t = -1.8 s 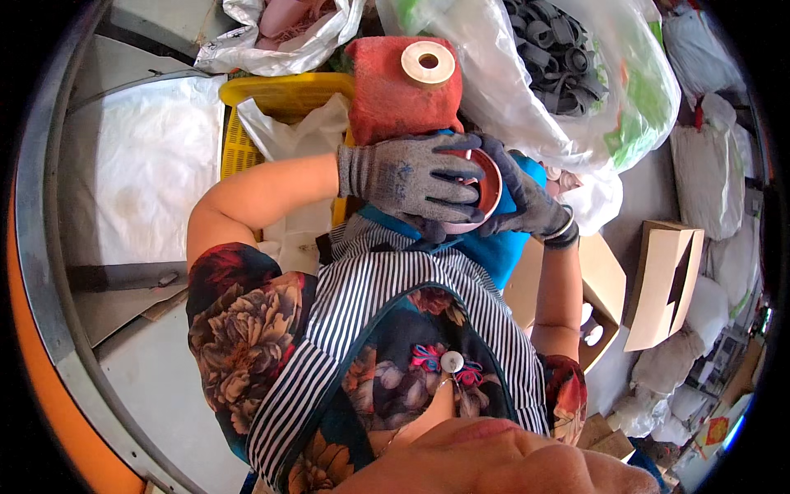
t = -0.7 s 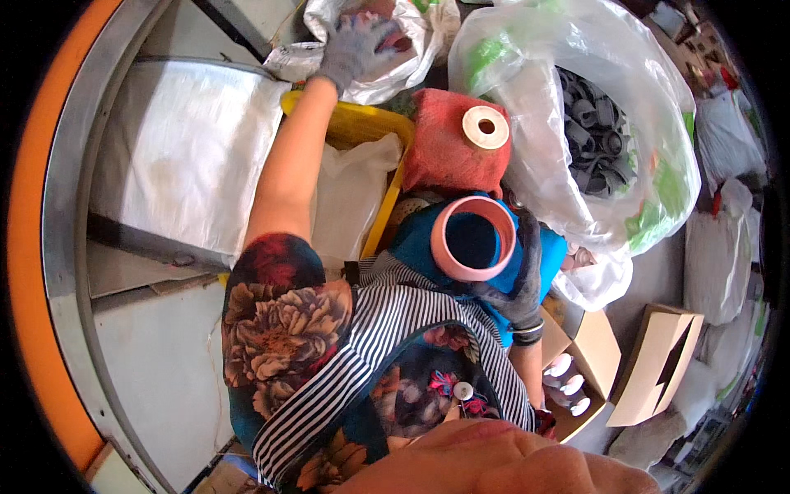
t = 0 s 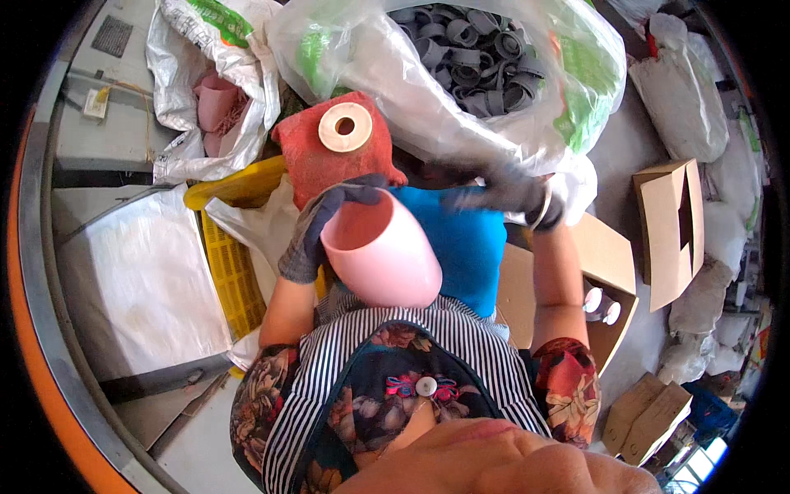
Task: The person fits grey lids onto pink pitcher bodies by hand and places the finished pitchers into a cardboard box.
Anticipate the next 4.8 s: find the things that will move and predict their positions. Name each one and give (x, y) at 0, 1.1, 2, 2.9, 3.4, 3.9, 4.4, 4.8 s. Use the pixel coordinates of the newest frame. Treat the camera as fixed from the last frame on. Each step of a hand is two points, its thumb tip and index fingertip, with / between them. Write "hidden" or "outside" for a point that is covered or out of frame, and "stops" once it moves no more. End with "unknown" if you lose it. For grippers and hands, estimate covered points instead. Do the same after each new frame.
pink pitcher body: (381, 251) (395, 252) (394, 271) (426, 267) (425, 264) (425, 268) stops
grey lid with spout and handle: hidden (490, 70) (508, 97) (475, 154) (442, 164) (437, 177) (432, 190) (443, 196)
left hand: (352, 193)/(379, 188) (338, 200)/(367, 202) (357, 218)/(376, 189) (393, 188)/(421, 179) (404, 200)/(404, 159) (407, 190)/(406, 160) (422, 212)/(419, 176) (436, 220)/(431, 183)
right hand: (447, 209)/(431, 161) (538, 88)/(535, 81) (521, 110)/(516, 96) (546, 165)/(518, 174) (507, 162)/(481, 179) (496, 171)/(482, 175) (490, 184)/(477, 192) (500, 192)/(489, 195)

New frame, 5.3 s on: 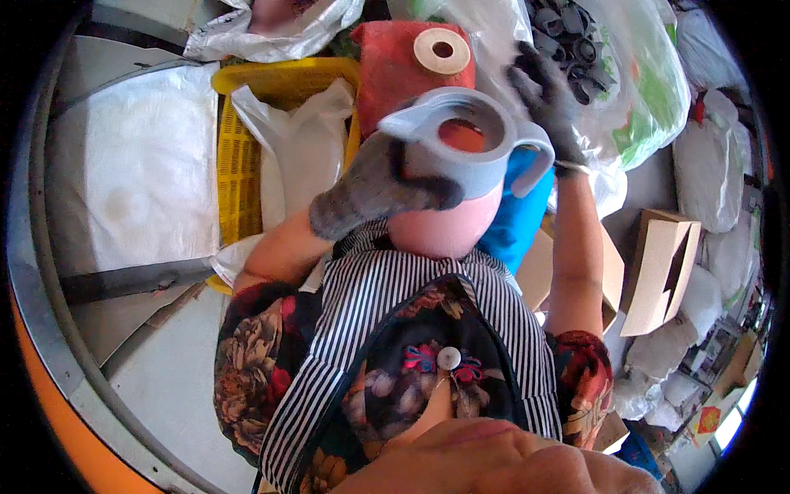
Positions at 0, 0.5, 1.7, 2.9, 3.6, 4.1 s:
pink pitcher body: (442, 216) (384, 74) (307, 63) (490, 131) (409, 155) (375, 86)
grey lid with spout and handle: (457, 138) (371, 11) (243, 59) (500, 52) (471, 139) (471, 90)
pink pitcher cap: hidden hidden hidden hidden (508, 151) (505, 95)
left hand: (448, 200)/(442, 116) (389, 61)/outside (237, 55)/(233, 22) (427, 58)/(404, 27) (424, 154)/(436, 98) (440, 144)/(458, 111)
right hand: (517, 74)/(521, 46) (491, 68)/(500, 54) (398, 73)/(387, 50) (528, 157)/(533, 147) (487, 217)/(533, 101) (480, 114)/(524, 64)

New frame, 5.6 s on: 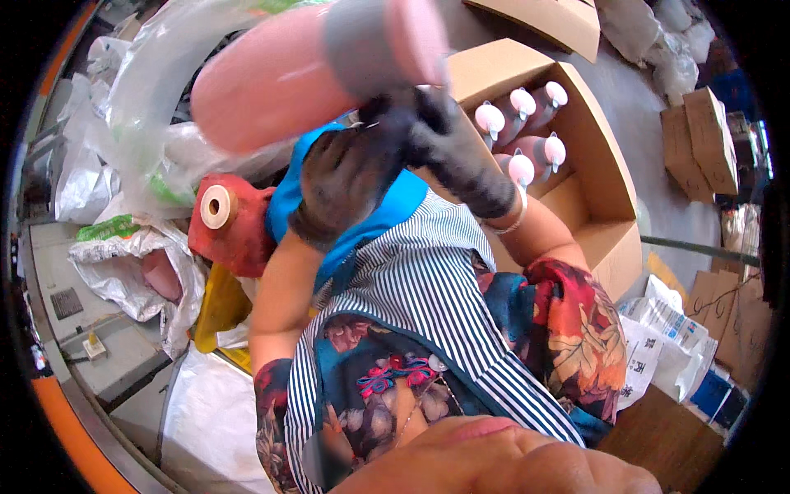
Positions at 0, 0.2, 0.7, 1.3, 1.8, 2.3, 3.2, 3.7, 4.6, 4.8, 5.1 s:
pink pitcher body: (265, 84) (493, 56) (575, 158) (567, 135) (567, 135) hidden hidden hidden hidden hidden hidden
grey lid with spout and handle: (360, 47) (594, 69) (592, 150) (582, 136) (582, 136) hidden hidden hidden hidden hidden hidden
pink pitcher cap: (420, 37) (622, 75) (600, 146) (587, 133) (587, 133) hidden hidden hidden hidden hidden hidden
pink pitcher body: hidden hidden hidden hidden (295, 316) (296, 311) (220, 260) (264, 196) (275, 215) (273, 220) (260, 218)
pink plastic sprue: hidden hidden hidden hidden hidden hidden (218, 270) (241, 199) (207, 245) (151, 300) hidden
left hand: (404, 163)/(409, 122) (469, 155)/(509, 135) (234, 176)/(236, 172) (236, 391)/(245, 382) (293, 356)/(302, 355) (287, 332)/(298, 332) (265, 269)/(249, 259) (288, 205)/(265, 193) (177, 259)/(193, 257) (128, 303)/(143, 281) (152, 268)/(138, 261)
right hand: (387, 115)/(377, 98) (583, 121)/(571, 108) (587, 160)/(590, 167) (560, 146)/(564, 145) (565, 100)/(572, 97) (515, 29)/(516, 24) (260, 267)/(191, 218) (301, 222)/(251, 163) (306, 242)/(256, 173) (296, 244)/(259, 172) (291, 240)/(245, 165)

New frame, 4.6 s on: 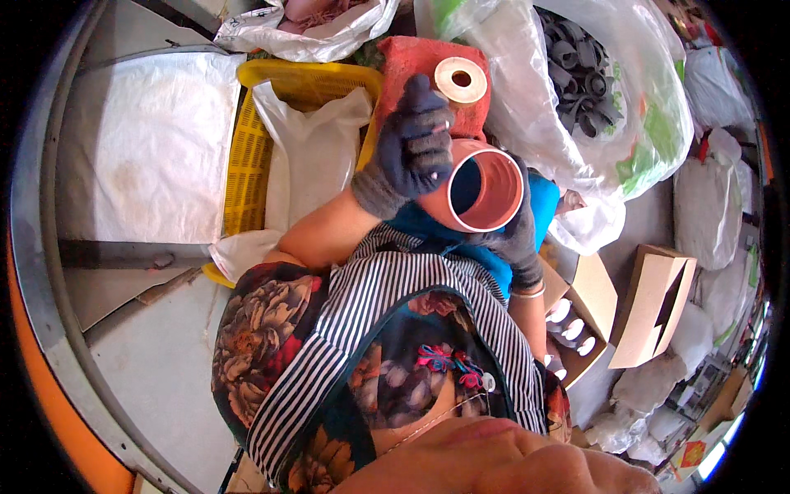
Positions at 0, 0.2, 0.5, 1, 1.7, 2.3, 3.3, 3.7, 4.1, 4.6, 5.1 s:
pink pitcher body: (472, 185) (465, 184) (469, 173) (432, 194) (465, 177) (461, 177) (475, 224) (470, 218) (466, 211) (446, 215) (454, 222)
grey lid with spout and handle: hidden hidden hidden hidden hidden hidden (545, 135) (527, 119) (642, 75) (570, 55) (561, 86)
pink plastic sprue: (441, 127) (389, 87) hidden hidden hidden hidden hidden hidden hidden hidden hidden
left hand: (408, 79)/(421, 107) (377, 44)/(410, 65) (361, 23)/outside (427, 125)/(454, 124) (419, 113)/(444, 121) (431, 121)/(448, 124) (497, 142)/(522, 132) (494, 141)/(519, 126) (479, 140)/(510, 132) (461, 163)/(476, 148) (460, 160)/(481, 142)
right hand: (465, 240)/(514, 162) (467, 237)/(513, 164) (471, 232)/(522, 151) (560, 160)/(560, 140) (496, 122)/(493, 115) (528, 103)/(534, 104) (540, 115)/(532, 95) (641, 112)/(649, 95) (652, 100)/(653, 87) (590, 80)/(574, 63) (605, 127)/(599, 104)

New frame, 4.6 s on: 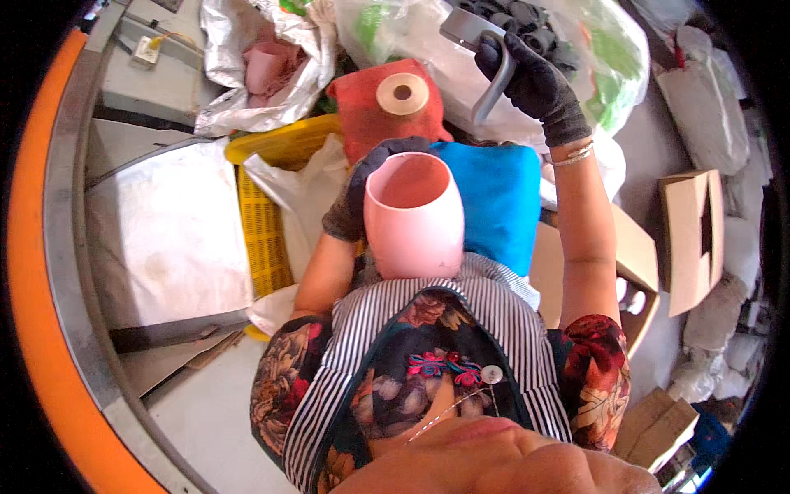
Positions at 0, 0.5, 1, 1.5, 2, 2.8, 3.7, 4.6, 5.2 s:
pink pitcher body: (413, 216) (422, 219) (434, 218) (435, 218) (426, 224) (386, 218) (368, 111) (475, 155) (457, 178)
grey lid with spout and handle: (475, 35) (464, 70) (443, 130) (444, 130) (438, 147) (356, 152) (340, 69) (428, 103) (411, 152)
left hand: (409, 170)/(420, 153) (407, 168)/(421, 146) (389, 139)/(421, 134) (400, 149)/(417, 138) (428, 157)/(432, 134) (364, 206)/(320, 137) (366, 101)/(341, 52) (416, 162)/(436, 138) (370, 190)/(382, 184)
right hand: (501, 48)/(483, 40) (516, 85)/(507, 67) (485, 123)/(478, 133) (484, 120)/(477, 130) (477, 143)/(473, 134) (402, 108)/(387, 86) (312, 59)/(298, 26) (513, 133)/(518, 115) (515, 162)/(522, 155)

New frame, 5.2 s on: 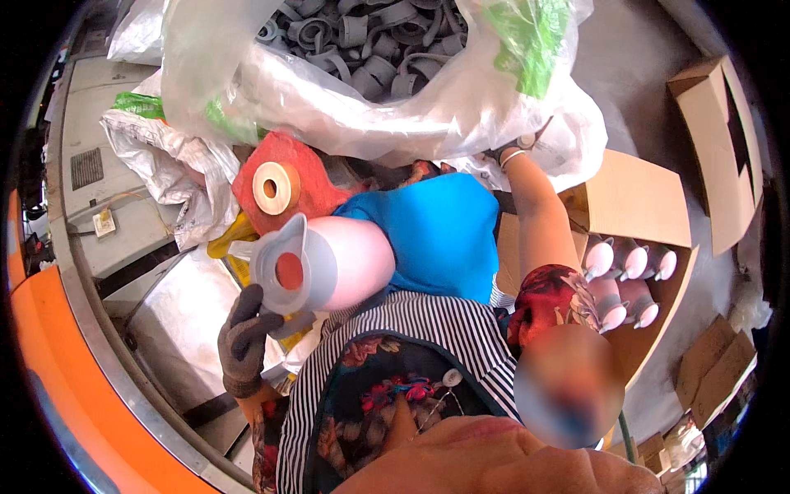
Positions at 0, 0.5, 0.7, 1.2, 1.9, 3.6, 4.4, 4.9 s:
pink pitcher body: (352, 262) (357, 254) (357, 256) (316, 334) (251, 299) (636, 317) (604, 304) (609, 308)
grey lid with spout and handle: (293, 268) (307, 264) (313, 256) (331, 321) (284, 283) (642, 370) (616, 312) (620, 321)
pink pitcher cap: hidden hidden hidden (366, 314) (300, 276) (644, 392) (623, 316) (627, 326)
left hand: (266, 330)/(272, 323) (294, 316)/(263, 281) (304, 305)/(272, 279) (316, 328)/(291, 301) (324, 315)/(295, 305) (489, 354)/(517, 357) (372, 266)/(381, 251) (361, 272)/(368, 257)
right hand: (481, 134)/(488, 121) (463, 147)/(475, 126) (491, 145)/(509, 118) (411, 340)/(343, 281) (275, 277)/(253, 228) (609, 378)/(626, 368) (607, 315)/(606, 320) (598, 315)/(609, 323)

